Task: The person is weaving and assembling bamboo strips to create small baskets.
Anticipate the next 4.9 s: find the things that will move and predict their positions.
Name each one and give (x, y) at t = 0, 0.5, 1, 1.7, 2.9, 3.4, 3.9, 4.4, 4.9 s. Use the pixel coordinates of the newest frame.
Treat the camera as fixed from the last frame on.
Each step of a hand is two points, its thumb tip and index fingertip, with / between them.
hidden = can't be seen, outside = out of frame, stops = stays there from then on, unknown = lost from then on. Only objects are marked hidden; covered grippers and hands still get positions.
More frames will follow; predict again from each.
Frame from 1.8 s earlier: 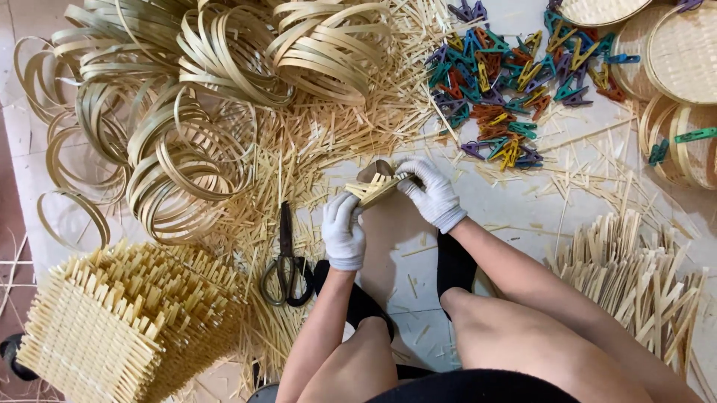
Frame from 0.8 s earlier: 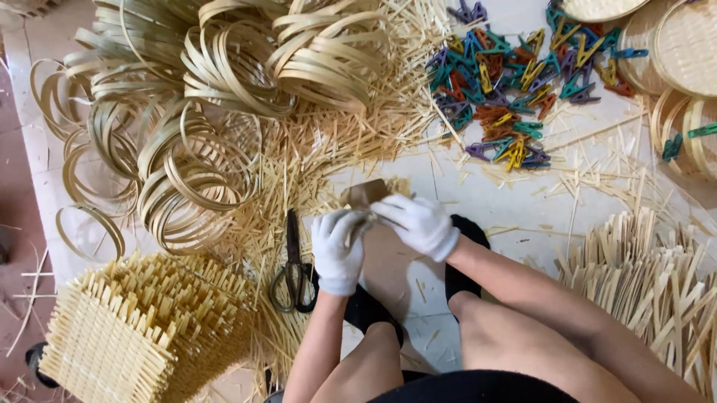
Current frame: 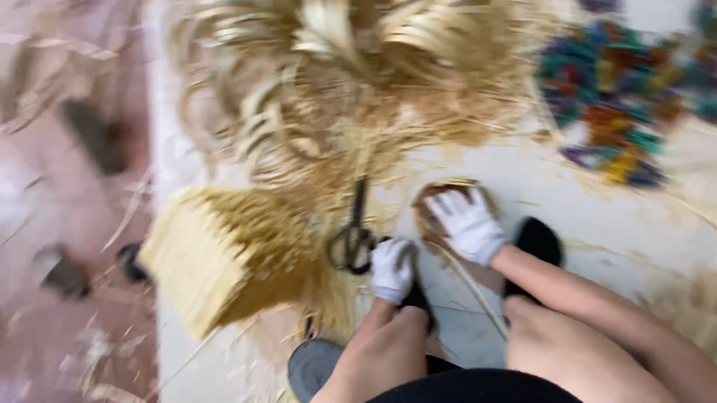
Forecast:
round wooden mold with block handle: (448, 209) (468, 176) (463, 182) (457, 179) (466, 185) (456, 192) (463, 185) (474, 177) (476, 186)
small round woven bamboo basket: (450, 190) (442, 189) (441, 191) (456, 191) (478, 193) (476, 190) (479, 191) stops
large black scissors: (354, 232) (354, 232) (354, 232) (348, 210) (424, 238) (423, 250) (425, 249) (430, 245) (433, 247)
left hand: (410, 251)/(410, 244) (415, 250)/(418, 243) (405, 254)/(407, 247) (356, 235)/(331, 226) (408, 261)/(404, 245) (407, 267)/(403, 257) (417, 263)/(409, 254) (419, 261)/(412, 255) (420, 262)/(414, 257)
right hand: (438, 232)/(430, 196) (447, 206)/(465, 151) (451, 210)/(455, 164) (490, 222)/(486, 203) (490, 211)/(482, 189) (482, 213)/(497, 149) (491, 204)/(488, 169) (489, 209)/(489, 168) (487, 209)/(501, 150)

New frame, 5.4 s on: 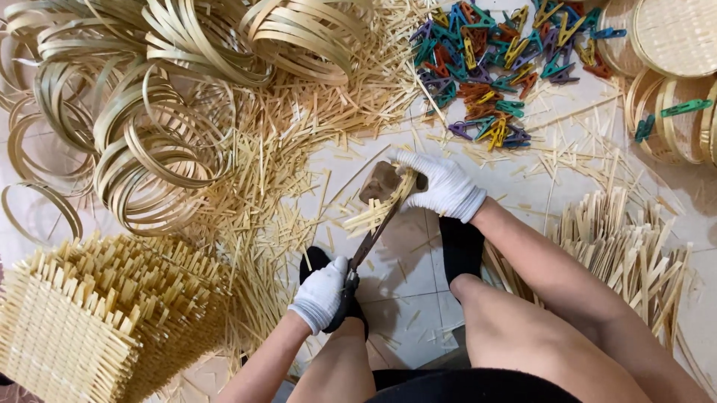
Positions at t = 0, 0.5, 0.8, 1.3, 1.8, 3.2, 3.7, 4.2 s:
round wooden mold with block handle: (384, 184) (374, 199) (378, 186) (379, 195) (380, 186) (383, 194) stops
left hand: (353, 279)/(346, 271) (351, 274)/(346, 257) (349, 280)/(343, 275) (350, 277)/(344, 264) (358, 265)/(347, 246) (361, 270)/(353, 260) (348, 278)/(343, 269) (355, 285)/(349, 277)
right hand: (404, 210)/(389, 160) (395, 211)/(383, 167) (395, 208)/(387, 161) (398, 209)/(388, 170) (397, 203)/(390, 159) (400, 208)/(395, 153) (405, 205)/(399, 180) (401, 217)/(405, 188)

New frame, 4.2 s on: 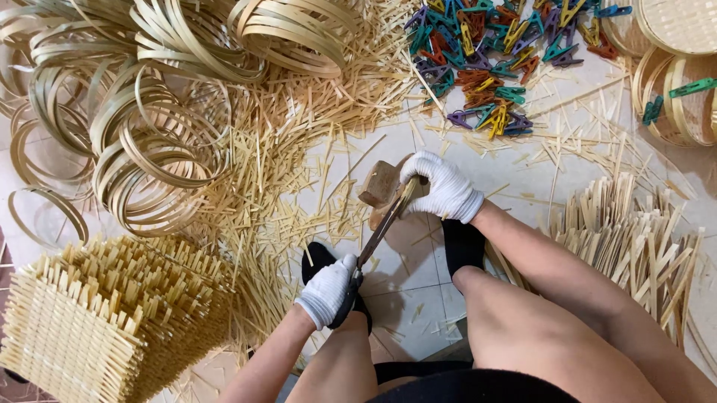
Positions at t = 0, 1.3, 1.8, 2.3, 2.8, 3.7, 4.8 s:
round wooden mold with block handle: (384, 188) (380, 195) (380, 194) (381, 192) (379, 193) (384, 193) (380, 171)
small round woven bamboo basket: (406, 197) (401, 201) (401, 199) (402, 200) (400, 201) (400, 204) (380, 178)
large black scissors: (363, 257) (361, 257) (360, 260) (359, 260) (353, 260) (333, 264) (270, 256)
left hand: (356, 280)/(350, 272) (357, 274)/(349, 268) (350, 283)/(345, 273) (350, 281)/(347, 270) (345, 282)/(343, 267) (333, 283)/(327, 288) outside
right hand: (403, 212)/(407, 182) (399, 217)/(400, 184) (394, 225)/(399, 169) (396, 222)/(399, 187) (394, 219)/(396, 184) (401, 226)/(403, 185) (476, 195)/(472, 172)

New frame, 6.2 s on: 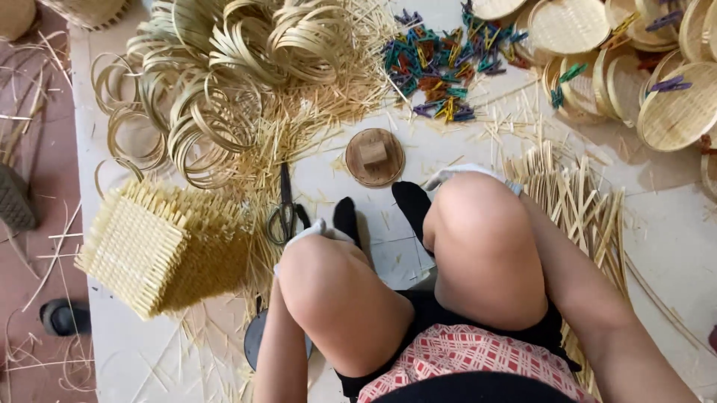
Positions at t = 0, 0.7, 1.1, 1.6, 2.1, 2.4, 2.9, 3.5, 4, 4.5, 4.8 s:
round wooden mold with block handle: (374, 157) (377, 184) (375, 184) (376, 191) (375, 193) (381, 178) (349, 164) (290, 187) stops
small round woven bamboo basket: (374, 162) (377, 189) (375, 188) (376, 193) (374, 195) (385, 199) (386, 198) (377, 196) (378, 185) (377, 199) (377, 193)
left hand: (344, 264)/(358, 271) (358, 217)/(365, 216) (344, 169)/(344, 171) (354, 162)/(362, 170) (351, 160)/(357, 167) (390, 188)/(382, 155) (364, 169)/(344, 142) (350, 168)/(350, 168) (351, 161)/(351, 161) (361, 166)/(358, 167) (357, 162)/(357, 160)
right hand: (448, 190)/(441, 182) (378, 149)/(380, 144) (373, 147)/(373, 147) (376, 151)/(377, 157) (375, 153)/(375, 158) (378, 161)/(383, 161) (378, 159)/(379, 161) (370, 159)/(371, 160) (384, 155)/(384, 155) (371, 164)/(372, 164) (384, 161)/(383, 160)

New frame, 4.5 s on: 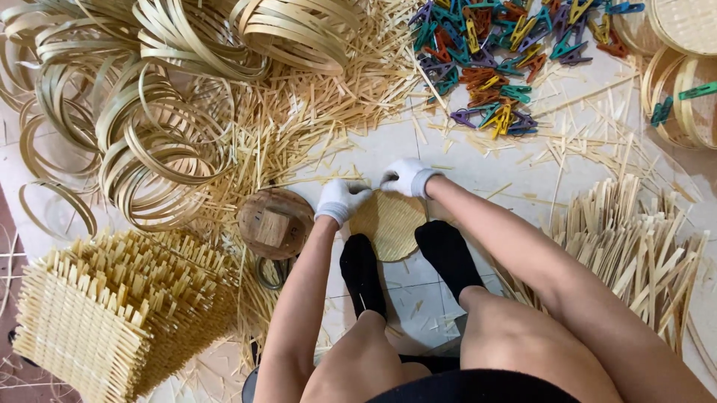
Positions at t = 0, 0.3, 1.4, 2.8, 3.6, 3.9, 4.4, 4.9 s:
small round woven bamboo basket: (388, 225) (388, 218) (387, 231) (387, 226) (391, 212) (387, 211) (378, 205) (370, 204)
pile of straight bamboo strips: (627, 249) (627, 249) (627, 249) (627, 249) (621, 309) (629, 313) (639, 304) (641, 305)
left hand: (370, 194)/(366, 190) (365, 191)/(365, 185) (362, 198)/(359, 195) (363, 201)/(360, 198) (361, 208)/(356, 204) (356, 208)/(352, 206) (348, 204)/(344, 200) (342, 201)/(338, 198)
right hand: (383, 187)/(383, 184) (399, 182)/(397, 178) (395, 195)/(397, 192) (373, 189)/(374, 188) (647, 281)/(669, 286) (616, 300)/(627, 296) (524, 312)/(599, 274) (583, 298)/(613, 260)

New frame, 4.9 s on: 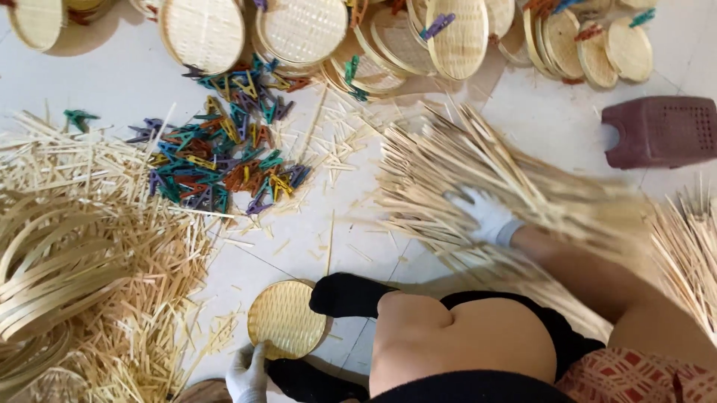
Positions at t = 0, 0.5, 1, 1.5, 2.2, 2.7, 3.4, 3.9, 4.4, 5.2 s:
small round woven bamboo basket: (287, 319) (280, 316) (278, 325) (283, 331) (283, 342) (283, 341) (290, 340) (296, 337) (298, 342) (290, 336)
pile of straight bamboo strips: (493, 196) (508, 183) (510, 175) (472, 160) stops
long thin bamboo strip: hidden hidden hidden hidden (306, 239) (274, 236) (295, 292) (318, 288) (331, 286) (309, 298)
purple clothespin: hidden hidden hidden hidden (251, 223) (251, 223) (251, 223) (251, 223) (256, 230) (253, 325)
left hand: (261, 345)/(259, 344) (255, 343)/(253, 342) (253, 351)/(249, 351) (257, 363)/(251, 361) (259, 354)/(257, 356) (255, 363)/(243, 351) (257, 342)/(254, 340) (264, 338)/(259, 333) (262, 338)/(257, 338) (262, 341)/(255, 340)
right hand: (462, 230)/(447, 191) (434, 257)/(417, 227) (449, 226)/(435, 221) (350, 190)/(343, 179) (245, 320)/(243, 318) (255, 315)/(254, 317) (267, 319)/(263, 311) (268, 315)/(264, 313) (260, 237)/(244, 225) (278, 322)/(258, 304)

